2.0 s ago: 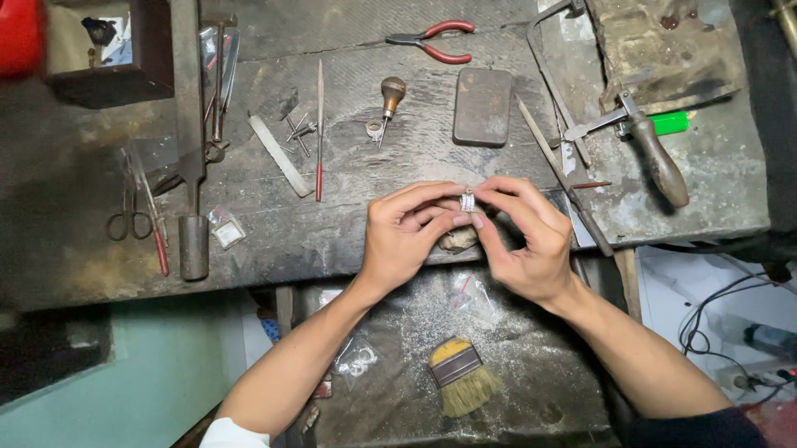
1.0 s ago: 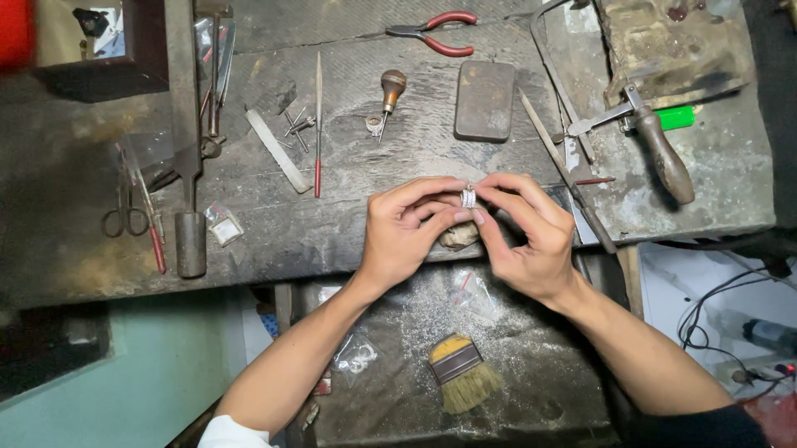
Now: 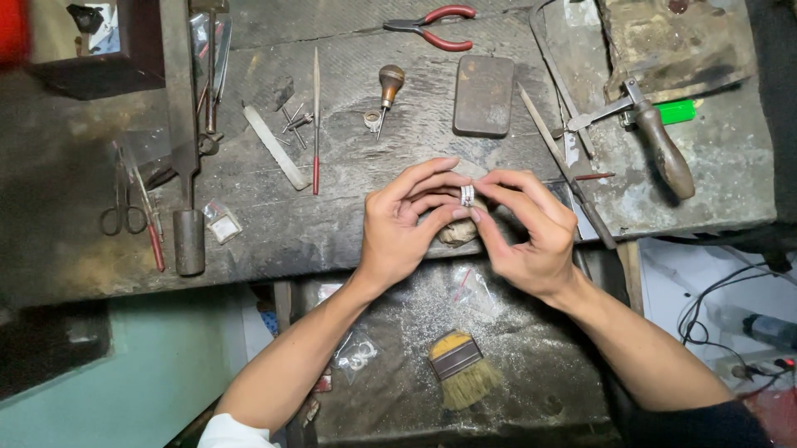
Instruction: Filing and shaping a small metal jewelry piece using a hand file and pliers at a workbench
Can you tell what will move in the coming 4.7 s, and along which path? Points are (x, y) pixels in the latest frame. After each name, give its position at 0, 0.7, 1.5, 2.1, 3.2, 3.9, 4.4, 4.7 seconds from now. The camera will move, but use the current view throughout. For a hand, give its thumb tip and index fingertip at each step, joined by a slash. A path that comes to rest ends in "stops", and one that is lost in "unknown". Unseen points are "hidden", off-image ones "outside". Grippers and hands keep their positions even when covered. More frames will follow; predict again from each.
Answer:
red-handled pliers: (431, 27) (431, 27) (431, 27) (431, 27) (431, 27) (431, 27) (403, 28) (412, 16)
left hand: (468, 207)/(456, 161) (465, 207)/(454, 157) (469, 208)/(456, 164) (467, 210)/(461, 185) (466, 211)/(461, 186) (462, 205)/(461, 183) (464, 199)/(472, 181) (467, 201)/(474, 172)
right hand: (474, 204)/(477, 188) (474, 203)/(475, 188) (475, 202)/(476, 185) (475, 200)/(474, 188) (589, 154)/(582, 151) (474, 55)/(463, 31) (444, 35)/(434, 28) (447, 20)/(439, 2)

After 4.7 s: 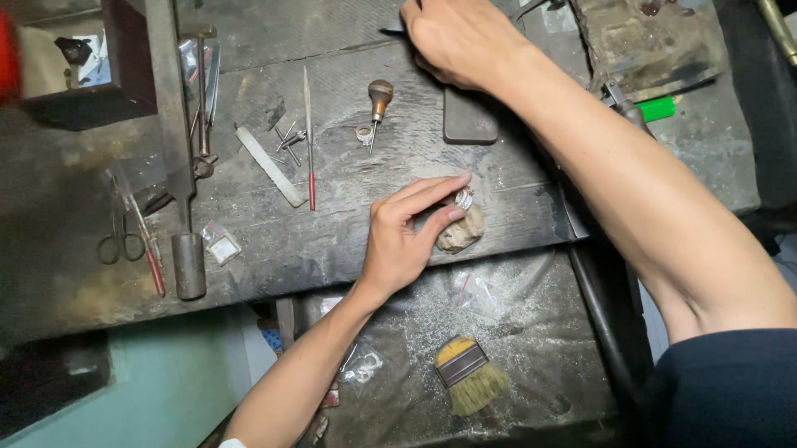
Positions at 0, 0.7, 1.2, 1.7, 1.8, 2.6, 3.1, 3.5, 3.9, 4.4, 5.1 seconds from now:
small silver ring: (463, 198) (470, 195) (483, 200) (483, 206) (482, 208) stops
red-handled pliers: (396, 32) (540, 229) (524, 265) (521, 257) (519, 255) (518, 253) (520, 252) (522, 252) (520, 253) (510, 242) (510, 241)
left hand: (461, 207)/(466, 180) (469, 208)/(468, 184) (492, 214)/(478, 192) (492, 218)/(480, 197) (492, 220)/(480, 200) (482, 220)/(494, 206) (483, 220)/(493, 206) (484, 221)/(491, 205) (481, 222)/(484, 207) stops
right hand: (430, 34)/(421, 18) (528, 234)/(506, 230) (519, 258)/(496, 262) (516, 251)/(488, 252) (515, 252)/(487, 252) (511, 250)/(488, 259) (513, 246)/(491, 255) (510, 243)/(497, 274) (507, 244)/(505, 282) (502, 234)/(511, 272) (501, 235)/(512, 277)

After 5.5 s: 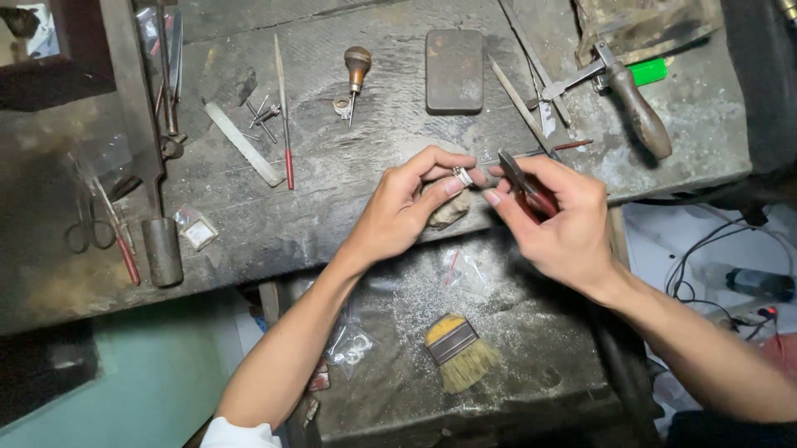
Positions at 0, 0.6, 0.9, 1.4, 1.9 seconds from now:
red-handled pliers: (527, 189) (508, 182) (509, 181) (509, 183) (503, 224)
left hand: (461, 184)/(474, 165) (458, 176)/(476, 150) (460, 178)/(480, 151) (459, 177)/(480, 148) (461, 179)/(478, 164)
right hand: (489, 194)/(494, 173) (468, 176)/(477, 166) (465, 177)/(477, 166) (467, 178)/(476, 167) (496, 223)/(475, 230)

